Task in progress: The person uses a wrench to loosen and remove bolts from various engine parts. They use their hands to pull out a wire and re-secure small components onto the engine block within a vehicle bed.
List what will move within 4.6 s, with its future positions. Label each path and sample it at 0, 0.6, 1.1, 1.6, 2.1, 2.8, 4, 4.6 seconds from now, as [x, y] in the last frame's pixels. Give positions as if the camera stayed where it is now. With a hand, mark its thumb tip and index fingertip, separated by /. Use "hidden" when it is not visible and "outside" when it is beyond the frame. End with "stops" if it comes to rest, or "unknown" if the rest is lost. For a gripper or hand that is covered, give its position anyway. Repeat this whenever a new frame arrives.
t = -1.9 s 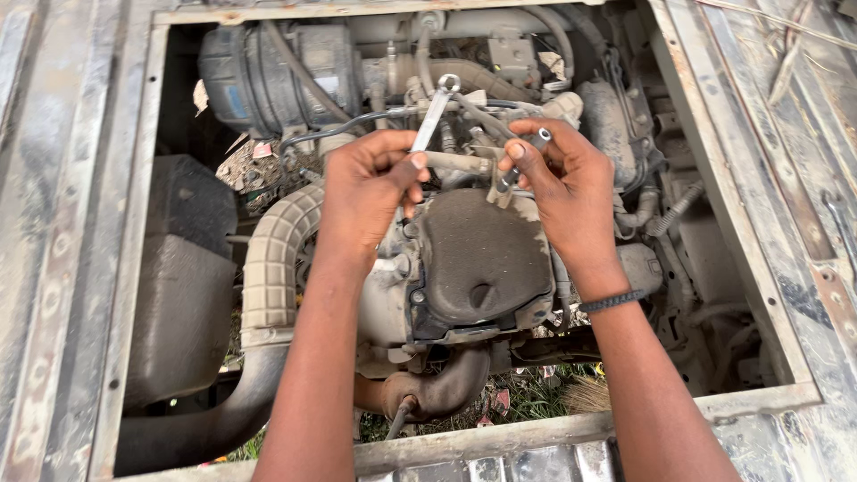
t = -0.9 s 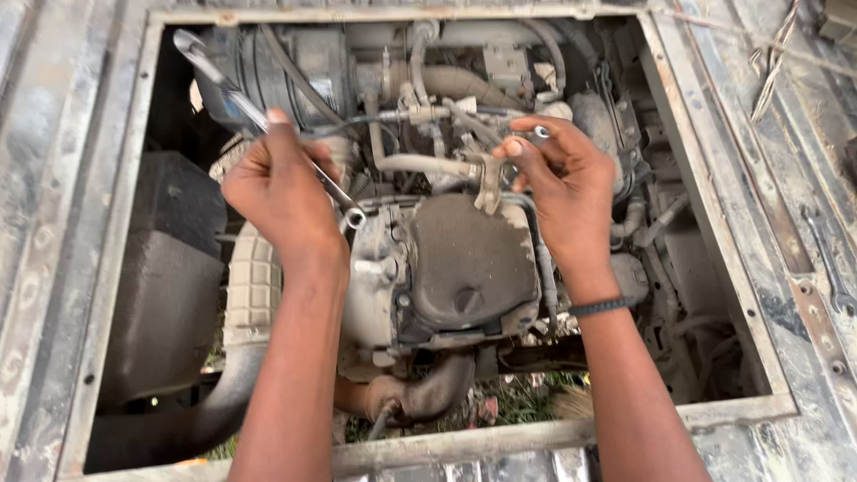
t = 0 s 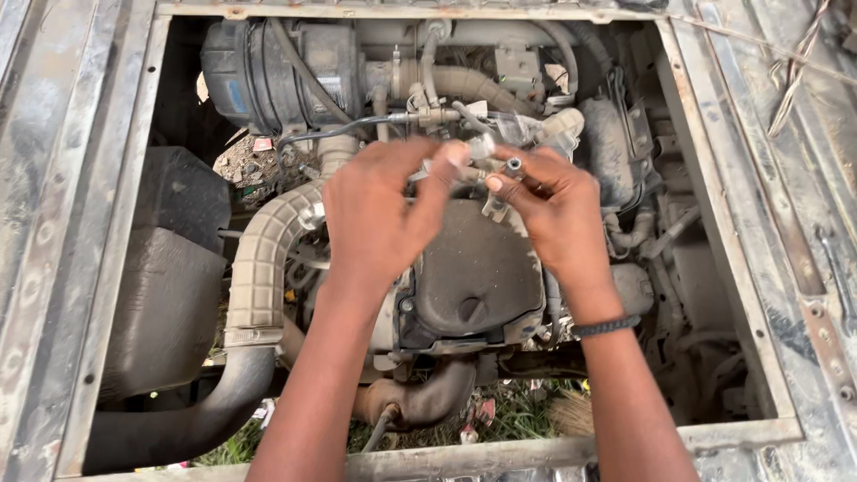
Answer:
silver double-ended ring wrench: [399, 181] [422, 154] [405, 150] [407, 150] [405, 151] [406, 181] [419, 199] [409, 220]
left hand: [450, 151]/[441, 152] [454, 160]/[460, 142] [445, 158]/[454, 133] [474, 156]/[465, 140] [473, 153]/[459, 141] [472, 170]/[460, 166] [422, 201]/[412, 234] [455, 203]/[466, 255]
right hand: [490, 186]/[493, 151] [497, 184]/[496, 162] [499, 180]/[493, 160] [496, 181]/[490, 168] [494, 177]/[489, 159] [508, 178]/[490, 153] [517, 150]/[495, 144] [512, 102]/[512, 158]

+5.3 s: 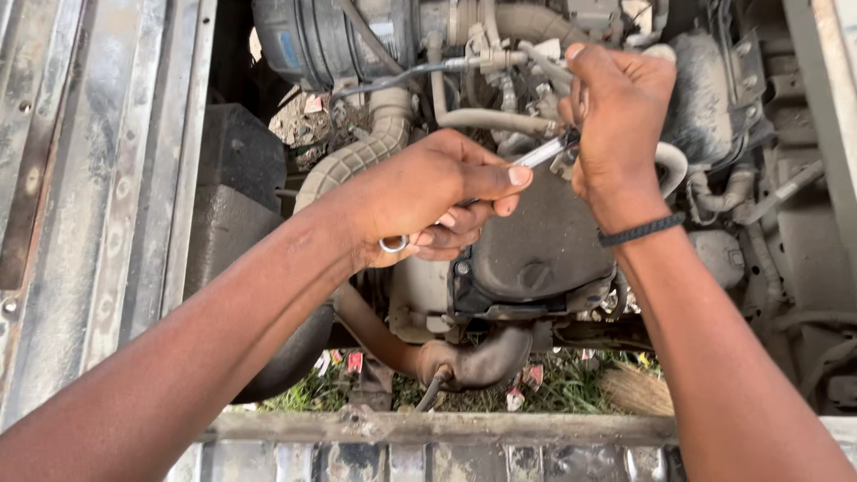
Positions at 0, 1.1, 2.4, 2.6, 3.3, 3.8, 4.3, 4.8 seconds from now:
silver double-ended ring wrench: [485, 185] [489, 185] [477, 116] [482, 51] [463, 68] [456, 79] [478, 91] [482, 67]
small tubular socket spanner: [569, 145] [566, 141] [592, 110] [591, 122] [585, 124] hidden hidden hidden
left hand: [531, 172]/[493, 215] [522, 168]/[492, 212] [506, 116]/[480, 165] [525, 61]/[462, 82] [493, 81]/[404, 97] [507, 97]/[429, 108] [537, 92]/[451, 109] [508, 51]/[484, 53]
right hand: [577, 48]/[585, 109] [565, 43]/[582, 98] [663, 0]/[551, 102] [627, 23]/[535, 102] [596, 32]/[568, 93] outside/[592, 76] outside/[616, 49] outside/[641, 2]

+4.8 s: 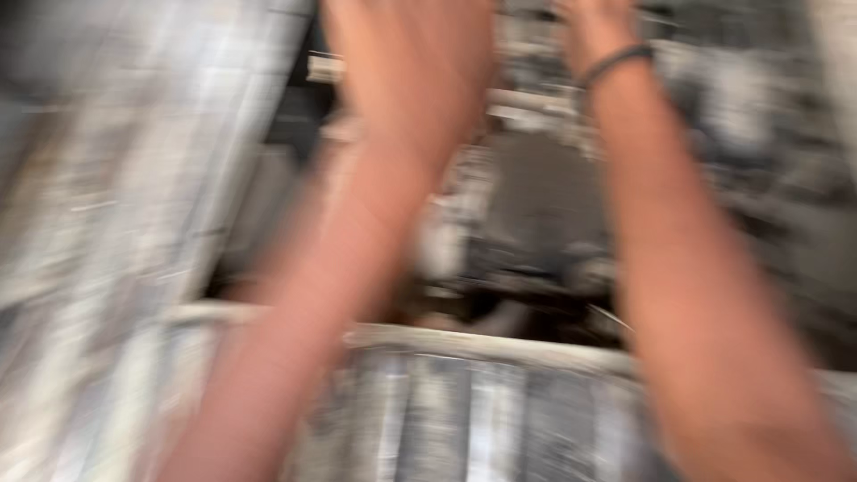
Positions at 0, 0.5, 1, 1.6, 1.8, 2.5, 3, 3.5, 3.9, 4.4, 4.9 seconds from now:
silver double-ended ring wrench: [448, 87] [454, 74] [489, 44] [461, 97] [520, 182] [479, 172] [473, 162] [490, 92] [474, 123] [475, 115] [490, 94]
small tubular socket spanner: hidden hidden [539, 113] [541, 110] [542, 109] [526, 118] [527, 131] [540, 143] [548, 177] [556, 149] hidden
left hand: [454, 64]/[442, 68] [485, 93]/[470, 76] [516, 67]/[491, 66] [499, 111]/[466, 126] [551, 140]/[550, 161] [518, 122]/[512, 147] [544, 146]/[521, 154] [528, 96]/[516, 97] [520, 142]/[539, 119] [532, 130]/[512, 132] [536, 126]/[529, 125]
right hand: [577, 16]/[576, 59] [566, 27]/[563, 68] [552, 37]/[560, 74] [539, 54]/[552, 75] [524, 57]/[547, 83] [537, 126]/[523, 117] [538, 151]/[534, 129] [533, 162]/[538, 145] [536, 181]/[526, 163] [531, 169]/[534, 148] [530, 162]/[532, 146]

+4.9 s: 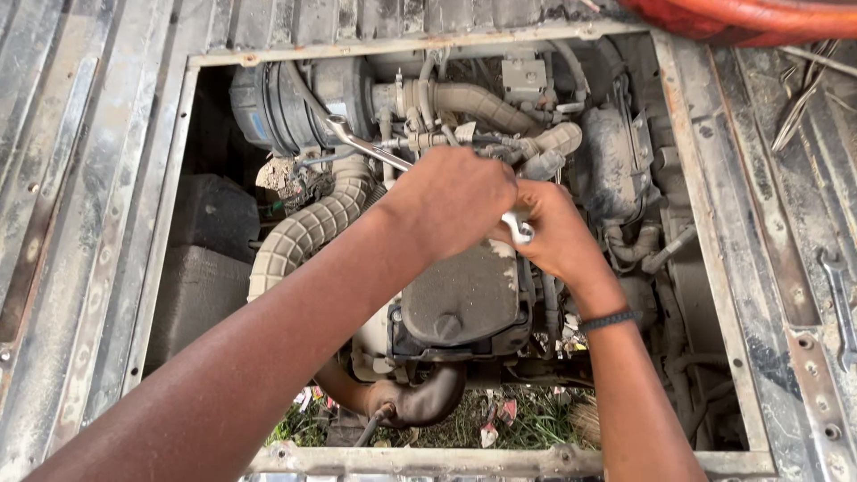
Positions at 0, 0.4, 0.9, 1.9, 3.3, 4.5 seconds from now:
silver double-ended ring wrench: [426, 177] [420, 168] [419, 176] [404, 181] [426, 165] [372, 288]
small tubular socket spanner: hidden hidden hidden hidden [487, 212] [374, 260]
left hand: [478, 208]/[471, 205] [460, 201]/[465, 188] [473, 211]/[461, 192] [468, 201]/[446, 190] [472, 189]/[464, 165] [395, 247]/[377, 239]
right hand: [479, 234]/[480, 213] [482, 225]/[486, 200] [488, 212]/[490, 184] [478, 218]/[480, 206] [472, 232]/[481, 211] [496, 211]/[491, 179]

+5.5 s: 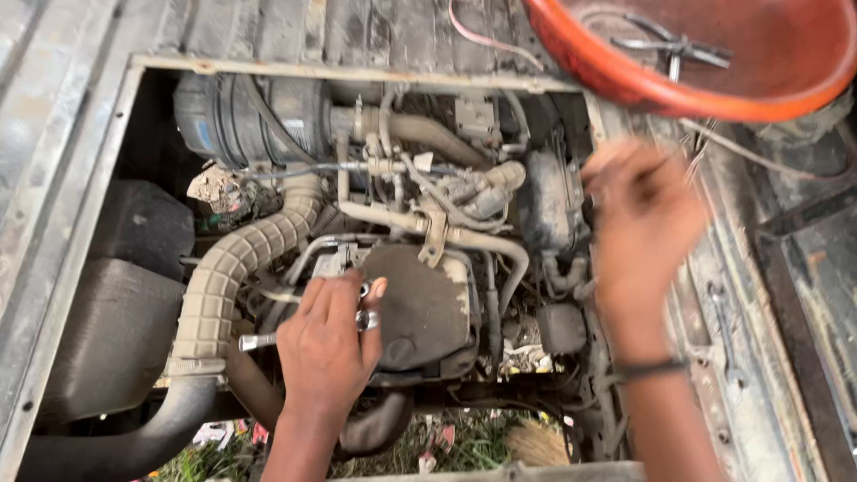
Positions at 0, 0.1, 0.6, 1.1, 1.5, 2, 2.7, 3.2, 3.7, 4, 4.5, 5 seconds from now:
silver double-ended ring wrench: [311, 332] [326, 332] [394, 278] [417, 245] [419, 243] [422, 243] [416, 247] [417, 245] [325, 273] [265, 290] [406, 206] [409, 195]
small tubular socket spanner: [362, 291] [388, 296] [465, 267] [486, 258] [487, 255] [488, 254] [483, 256] [486, 260] [478, 247] [474, 239] [480, 252] [473, 247]
left hand: [373, 300]/[361, 281] [388, 306]/[381, 285] [440, 277]/[455, 246] [459, 254]/[481, 236] [446, 243]/[473, 232] [462, 254]/[476, 237] [458, 254]/[473, 235] [462, 260]/[479, 242] [450, 229]/[455, 182] [365, 280]/[310, 282] [469, 238]/[459, 242] [469, 230]/[456, 237]
right hand: [611, 158]/[612, 183] [550, 231]/[547, 222] [496, 290]/[495, 270] [517, 284]/[495, 260] [502, 266]/[487, 249] [502, 250]/[489, 245] [488, 262]/[475, 248] [488, 260]/[474, 237] [485, 232]/[479, 217] [481, 246]/[476, 231] [493, 222]/[479, 233] [481, 239]/[468, 239]

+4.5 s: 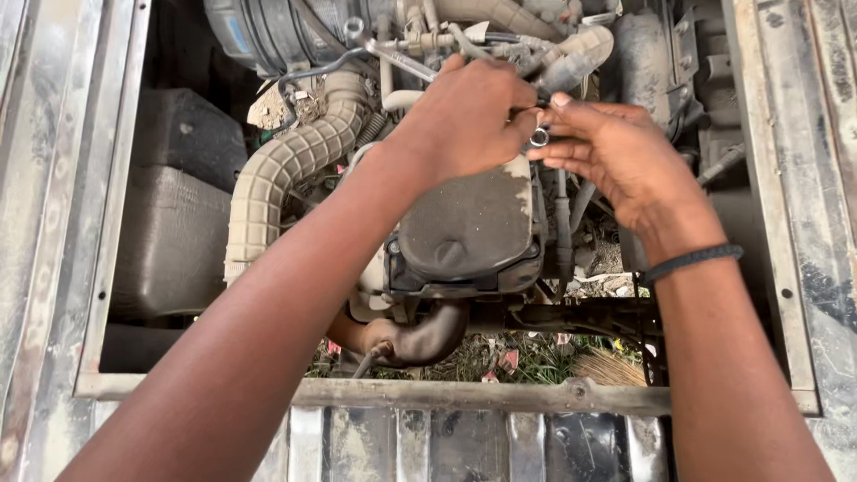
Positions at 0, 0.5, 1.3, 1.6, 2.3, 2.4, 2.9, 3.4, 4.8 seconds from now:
silver double-ended ring wrench: [449, 84] [453, 71] [441, 87] [445, 86] [452, 95] [451, 97] [448, 104] [440, 132] [545, 207]
left hand: [524, 120]/[512, 128] [524, 111]/[509, 123] [463, 100]/[407, 72] [462, 96]/[409, 78] [462, 101]/[422, 91] [460, 101]/[416, 97] [461, 106]/[413, 97] [467, 139]/[409, 144] [546, 138]/[558, 138]
right hand: [555, 95]/[538, 118] [539, 122]/[524, 126] [533, 131]/[521, 118] [525, 145]/[527, 111] [528, 142]/[535, 114] [531, 142]/[536, 117] [539, 140]/[542, 117] [538, 140]/[542, 110] [531, 157]/[529, 146]

